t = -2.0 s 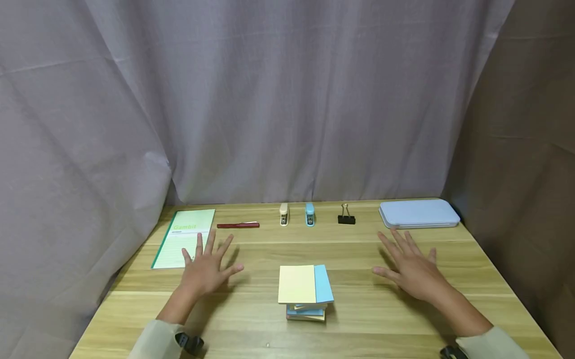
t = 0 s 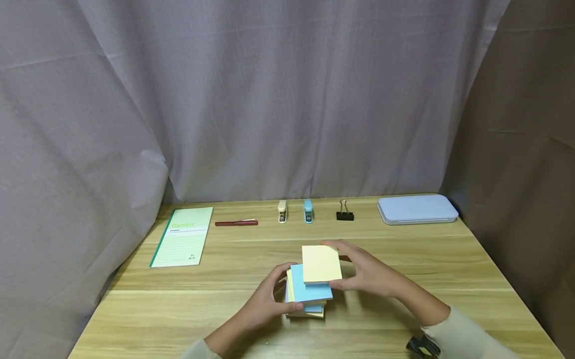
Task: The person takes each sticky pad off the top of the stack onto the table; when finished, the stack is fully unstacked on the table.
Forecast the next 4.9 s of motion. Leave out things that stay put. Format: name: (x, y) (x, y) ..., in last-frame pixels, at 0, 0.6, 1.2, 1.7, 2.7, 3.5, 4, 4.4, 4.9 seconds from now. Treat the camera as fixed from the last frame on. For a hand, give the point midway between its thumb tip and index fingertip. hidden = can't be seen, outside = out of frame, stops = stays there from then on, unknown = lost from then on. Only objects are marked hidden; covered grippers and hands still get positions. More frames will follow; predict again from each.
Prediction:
yellow sticky pad: (322, 263) (330, 236) (322, 238) stops
blue sticky pad: (311, 287) (311, 287) (311, 287) (311, 287) (310, 282) (311, 281) (329, 267) (349, 244) (353, 237)
right hand: (333, 260) (342, 233) (334, 236) (333, 231) (322, 276) (320, 277) (338, 264) (359, 242) (362, 236)

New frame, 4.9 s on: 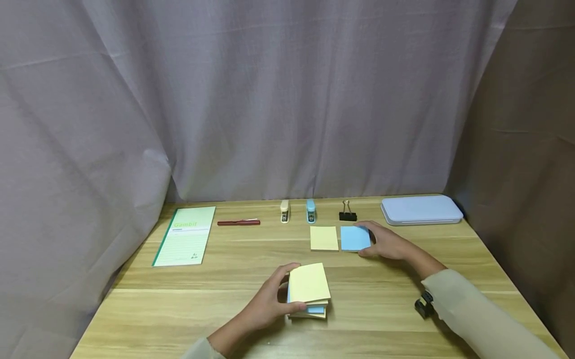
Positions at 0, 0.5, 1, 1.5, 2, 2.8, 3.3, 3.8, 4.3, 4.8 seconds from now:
yellow sticky pad: (310, 282) (310, 282) (310, 282) (310, 282) (310, 283) (333, 265) (383, 239) (389, 237) stops
right hand: (365, 237) (364, 236) (360, 238) (335, 261) (319, 279) (344, 261) (391, 238) (397, 237) (398, 238) (364, 256)

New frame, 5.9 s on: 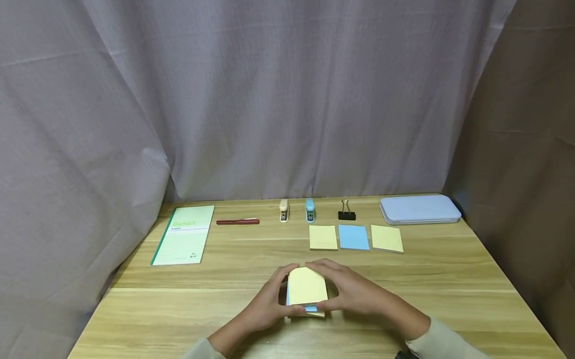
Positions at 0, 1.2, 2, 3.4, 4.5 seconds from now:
yellow sticky pad: (308, 285) (339, 272) stops
yellow sticky pad: hidden (307, 287) (306, 286) (375, 271) (374, 272)
right hand: (320, 281) (350, 269) (316, 282) (381, 267) (348, 273)

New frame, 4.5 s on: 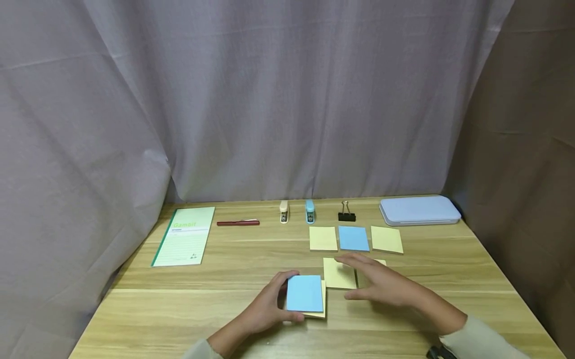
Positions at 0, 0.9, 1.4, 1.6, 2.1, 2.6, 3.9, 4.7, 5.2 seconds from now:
blue sticky pad: (305, 293) (305, 292) (360, 280) (393, 276) (415, 276) stops
yellow sticky pad: (323, 301) (323, 301) (323, 301) (323, 301) (323, 301) (323, 301) (340, 304) (348, 318) (349, 326)
right hand: (348, 274) (315, 290) (368, 277) (399, 273) (422, 275) (387, 273) (348, 301) (354, 307) (325, 294)

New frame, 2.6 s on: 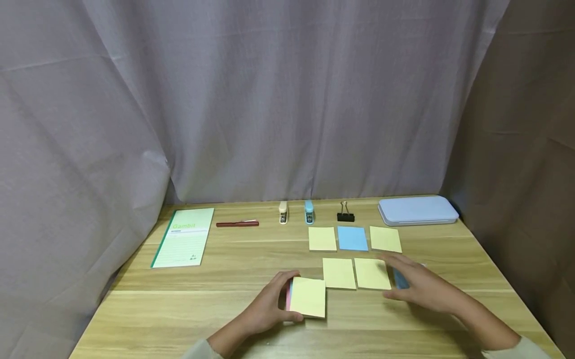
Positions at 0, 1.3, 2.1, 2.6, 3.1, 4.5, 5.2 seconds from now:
yellow sticky pad: (308, 297) (339, 302) (348, 316) (349, 324) stops
blue sticky pad: (291, 295) (291, 295) (291, 295) (291, 295) (311, 294) (386, 321) (386, 321)
right hand: (386, 272) (348, 300) (353, 307) (325, 294) (322, 294) (358, 294) (349, 299)

